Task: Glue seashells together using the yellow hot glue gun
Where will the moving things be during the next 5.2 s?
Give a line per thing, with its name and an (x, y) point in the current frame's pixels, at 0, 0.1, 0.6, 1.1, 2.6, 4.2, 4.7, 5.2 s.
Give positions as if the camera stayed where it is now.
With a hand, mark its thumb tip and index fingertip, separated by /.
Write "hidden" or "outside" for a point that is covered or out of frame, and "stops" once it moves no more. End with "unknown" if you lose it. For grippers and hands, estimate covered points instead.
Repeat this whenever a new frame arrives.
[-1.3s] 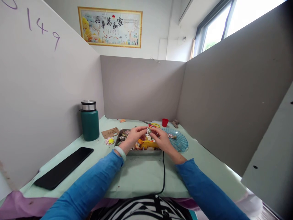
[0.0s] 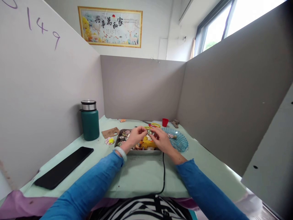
small speckled seashell cluster: (148, 133) (148, 133) (149, 132) (149, 132) (148, 134) hidden (168, 136) (167, 135)

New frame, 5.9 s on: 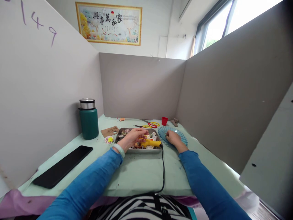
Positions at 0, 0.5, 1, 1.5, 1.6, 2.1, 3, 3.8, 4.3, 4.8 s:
small speckled seashell cluster: (167, 134) (167, 134) (167, 133) (166, 132) (166, 131) (166, 131) (147, 129) stops
right hand: (168, 137)/(167, 135) (170, 136)/(169, 135) (169, 132)/(167, 132) (166, 132)/(164, 131) (165, 130)/(163, 129) (165, 132)/(164, 131) (148, 129)/(147, 128) (147, 132)/(147, 130) stops

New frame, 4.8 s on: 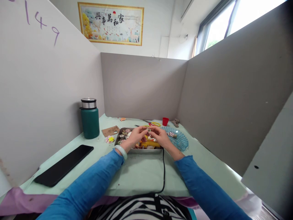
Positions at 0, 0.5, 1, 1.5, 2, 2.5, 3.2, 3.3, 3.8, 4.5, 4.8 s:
small speckled seashell cluster: (149, 131) (149, 130) (148, 130) (148, 130) (148, 131) (148, 131) (149, 130) (149, 130) (148, 130) (146, 129) (142, 126)
left hand: (150, 130)/(149, 129) (150, 130)/(149, 129) (150, 132)/(149, 128) (150, 131)/(149, 129) (150, 131)/(149, 129) (150, 130)/(150, 129) (150, 129)/(150, 131) (149, 128)/(150, 131) (150, 130)/(149, 129) (147, 129)/(146, 128) (143, 126)/(141, 125)
right hand: (149, 132)/(148, 129) (150, 130)/(149, 128) (149, 131)/(149, 129) (149, 132)/(148, 130) (149, 133)/(148, 131) (149, 133)/(148, 130) (149, 131)/(148, 130) (150, 131)/(149, 130) (150, 131)/(148, 129) (148, 135)/(148, 134) (148, 145)/(149, 140)

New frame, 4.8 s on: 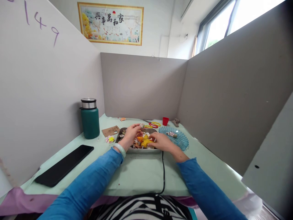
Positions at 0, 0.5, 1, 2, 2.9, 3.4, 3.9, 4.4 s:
yellow hot glue gun: (148, 142) (159, 122) (154, 129) stops
right hand: (148, 145)/(149, 140) (161, 125)/(160, 125) (156, 129)/(159, 130) (151, 133)/(149, 135) stops

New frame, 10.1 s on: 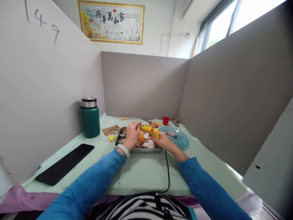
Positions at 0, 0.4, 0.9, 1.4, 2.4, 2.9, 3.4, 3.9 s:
yellow hot glue gun: (152, 131) (152, 130) (154, 129) (154, 129) (150, 140) (149, 143) stops
small speckled seashell cluster: (141, 125) (140, 125) (141, 126) (141, 126) (143, 124) (150, 129) stops
left hand: (140, 125)/(142, 123) (140, 125)/(143, 124) (140, 125)/(143, 124) (140, 125)/(142, 124) (143, 123)/(144, 122) (149, 128)/(150, 127) (149, 128)/(148, 128) (149, 128)/(147, 128)
right hand: (149, 137)/(150, 138) (150, 136)/(150, 137) (151, 135)/(151, 136) (150, 135)/(151, 136) (148, 143)/(150, 139) (150, 132)/(149, 127) (151, 132)/(151, 129) (151, 133)/(150, 129)

